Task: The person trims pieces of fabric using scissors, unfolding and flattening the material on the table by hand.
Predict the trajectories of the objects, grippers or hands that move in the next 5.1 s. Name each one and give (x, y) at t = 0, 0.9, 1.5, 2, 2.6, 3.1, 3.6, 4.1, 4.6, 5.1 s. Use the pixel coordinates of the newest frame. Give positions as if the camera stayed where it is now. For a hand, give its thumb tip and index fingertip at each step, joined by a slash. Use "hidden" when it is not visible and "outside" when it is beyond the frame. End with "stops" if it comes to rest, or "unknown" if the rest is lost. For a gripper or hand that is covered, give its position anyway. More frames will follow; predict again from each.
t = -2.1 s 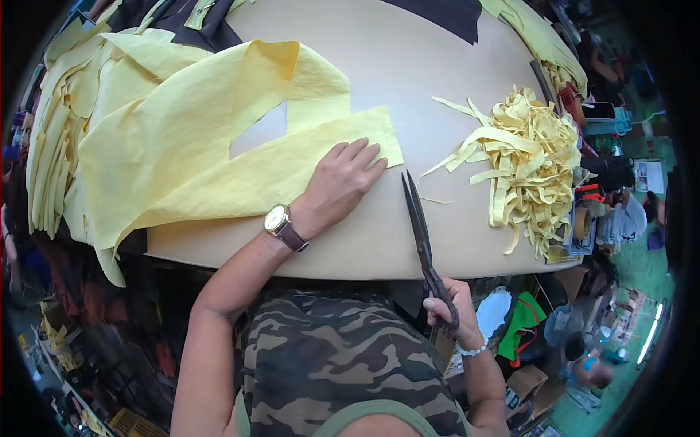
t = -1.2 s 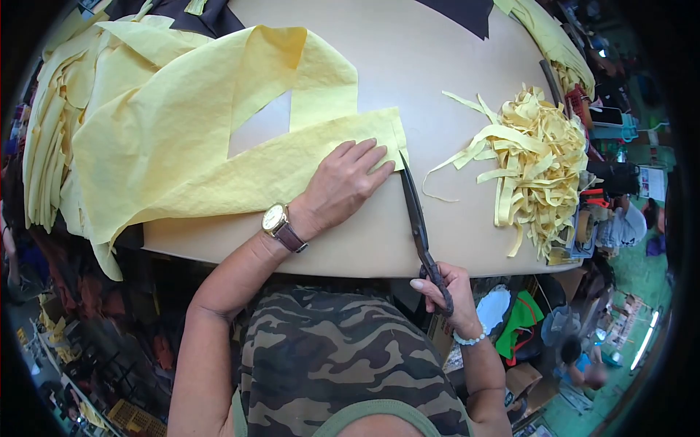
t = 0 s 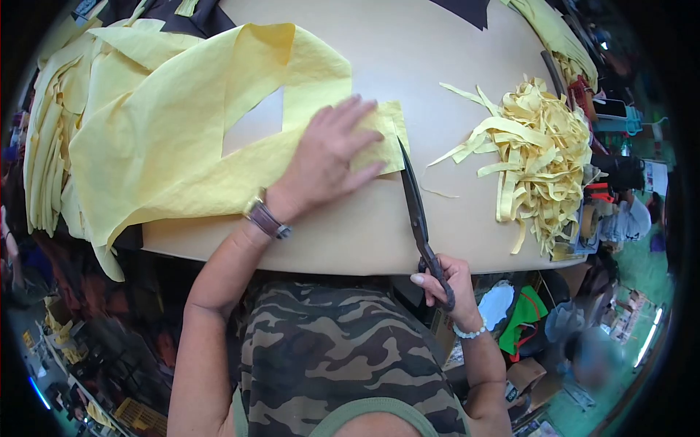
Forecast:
large black scissors: (421, 236) (439, 262) (435, 253) (432, 249) (434, 251) (442, 245) (462, 211) (438, 34) (390, 39) (390, 39)
yellow fabric panel: (180, 137) (191, 124) (194, 125) (194, 124) (201, 115) (205, 116) (203, 121) (191, 149) (176, 163) (182, 175)
left hand: (375, 154)/(379, 140) (389, 163)/(408, 151) (391, 166)/(411, 155) (389, 174)/(407, 159) (386, 172)/(407, 161) (390, 190)/(410, 176) (377, 195)/(397, 187) (368, 212)/(380, 212) (364, 186)/(376, 172) (128, 271)/(126, 268)
right hand: (412, 276)/(428, 282) (419, 312)/(436, 309) (412, 309)/(428, 300) (406, 300)/(422, 297) (406, 302)/(426, 302) (408, 300)/(424, 290) (425, 262)/(444, 268) (394, 97)/(399, 76) (449, 141)/(451, 117) (306, 185)/(293, 141)

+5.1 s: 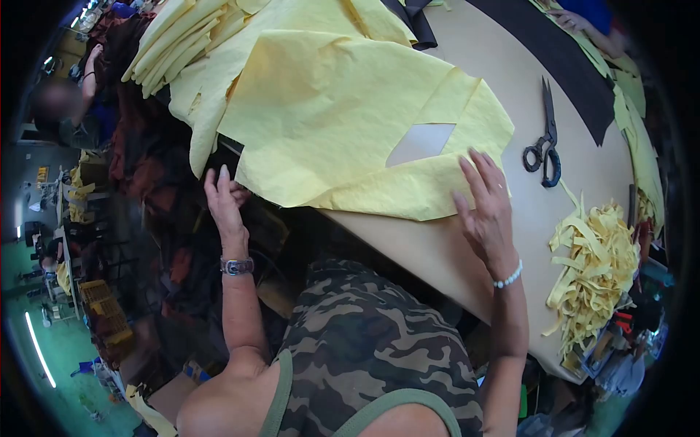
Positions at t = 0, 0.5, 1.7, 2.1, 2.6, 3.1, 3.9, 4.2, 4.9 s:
yellow fabric panel: (350, 126) (349, 149) (456, 183) (442, 185) (454, 177) (490, 174) (521, 18) (457, 107) outside
left hand: (227, 171)/(218, 169) (215, 6)/outside (387, 128)/(395, 103) (371, 66)/(378, 65) (416, 102)/(414, 95) (441, 65)/(462, 60) outside (381, 148)/(351, 122) outside
right hand: (452, 197)/(464, 159) (415, 213)/(422, 207) (559, 279)/(574, 266) (502, 274)/(509, 259) (483, 252)/(478, 222) (585, 213)/(588, 193) (586, 120)/(586, 94) (482, 183)/(481, 164) (435, 229)/(456, 201)

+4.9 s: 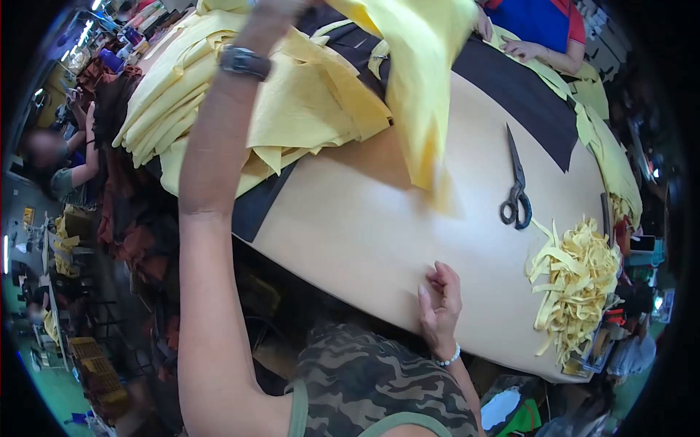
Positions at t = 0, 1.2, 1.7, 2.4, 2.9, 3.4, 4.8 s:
yellow fabric panel: (290, 104) (296, 98) (276, 75) (421, 244) (422, 260) (142, 138) (394, 242)
left hand: outside (302, 142)/(307, 132) (248, 6)/(248, 9) (438, 327)/(431, 325) (348, 245)/(338, 219) (152, 52)/(151, 28) (288, 249)/(268, 221)
right hand: (423, 291)/(439, 264) (425, 291)/(440, 266) (426, 291)/(440, 267) (519, 247)/(537, 239) (453, 198)/(459, 192) (299, 258)/(312, 242) (454, 151)/(454, 131)

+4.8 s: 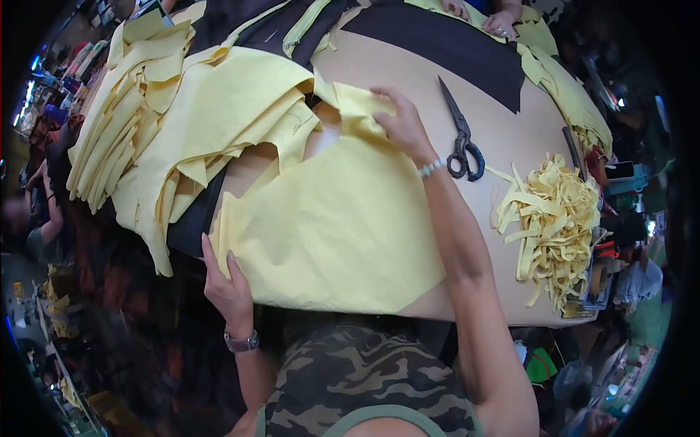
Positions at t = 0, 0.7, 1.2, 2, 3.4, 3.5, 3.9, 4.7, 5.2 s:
large black scissors: (463, 130) (463, 130) (463, 130) (482, 158) (446, 325) (447, 326) (447, 316) stops
yellow fabric panel: (334, 224) (301, 192) (310, 204) (326, 222) stops
left hand: (230, 255)/(203, 233) (350, 197)/(351, 151) (382, 266)/(381, 224) (394, 120)/(372, 91) (420, 262)/(425, 248) (421, 261)/(428, 249) (422, 262)/(431, 249) (423, 267)/(431, 255) (423, 269)/(432, 258)
right hand: (378, 116)/(375, 96) (398, 96)/(398, 77) (400, 41)/(402, 31) (463, 188)/(472, 190) (436, 365)/(445, 369) (438, 366)/(445, 369) (436, 357)/(445, 360) (434, 348)/(442, 356) (434, 351)/(443, 360)

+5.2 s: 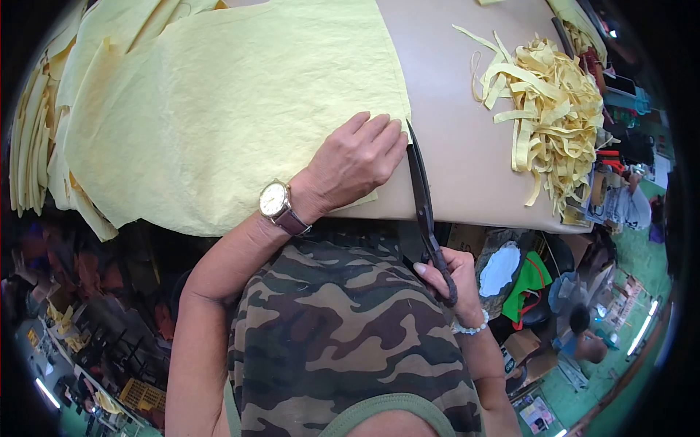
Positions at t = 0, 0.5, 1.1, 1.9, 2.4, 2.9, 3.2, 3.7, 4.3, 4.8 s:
large black scissors: (425, 221) (423, 214) (421, 211) (414, 205) (412, 200) (411, 195) (410, 184) (409, 175) (411, 150) (407, 130)
left hand: (387, 153)/(397, 137) (386, 148)/(397, 129) (382, 155)/(399, 136) (383, 156)/(395, 140) (380, 153)/(398, 129) (371, 153)/(388, 131) (371, 159)/(387, 136) (365, 161)/(384, 139) (347, 159)/(368, 134) (334, 151)/(352, 135)
right hand: (416, 265)/(429, 276) (413, 258)/(426, 270) (413, 254)/(425, 268) (406, 248)/(415, 261) (402, 243)/(409, 255) (400, 241)/(409, 253) (401, 230)/(408, 244) (399, 220)/(405, 235) (400, 204)/(411, 224) (396, 182)/(401, 203)

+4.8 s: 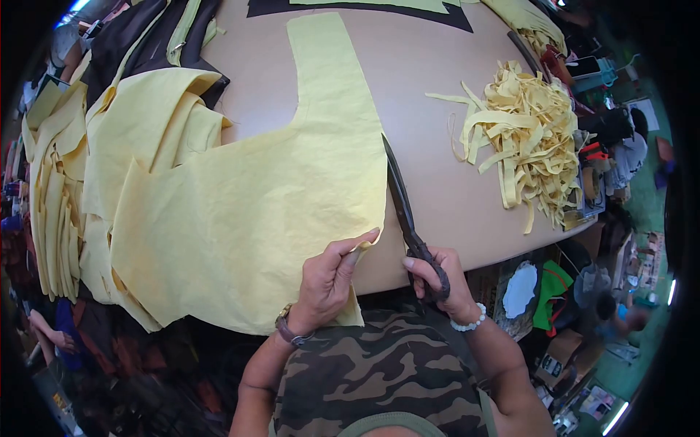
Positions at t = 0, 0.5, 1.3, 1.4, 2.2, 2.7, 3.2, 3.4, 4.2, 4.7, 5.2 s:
large black scissors: (406, 221) (402, 217) (397, 200) (397, 200) (389, 164) (386, 152) (383, 142) (380, 136) (372, 116) (370, 103) (367, 90)
yellow fabric panel: (271, 219) (269, 217) (257, 213) (256, 213) (248, 215) (243, 215) (242, 216) (240, 216) (229, 216) (226, 214) (223, 217)
left hand: (354, 252)/(364, 236) (344, 251)/(353, 243) (323, 250)/(334, 242) (318, 250)/(329, 242) (299, 249)/(309, 243) (287, 243)/(299, 238) (279, 245)/(293, 242) (276, 243)/(289, 240) (264, 243)/(278, 239) (252, 242)/(264, 240) (246, 244)/(260, 243)
right hand: (406, 261)/(413, 275) (401, 254)/(409, 268) (396, 237)/(405, 253) (395, 235)/(405, 252) (390, 197)/(394, 210) (386, 178)/(398, 198) (379, 165)/(391, 184) (378, 158)/(392, 179) (368, 139)/(382, 153) (364, 126)/(378, 138) (363, 114)/(377, 127)

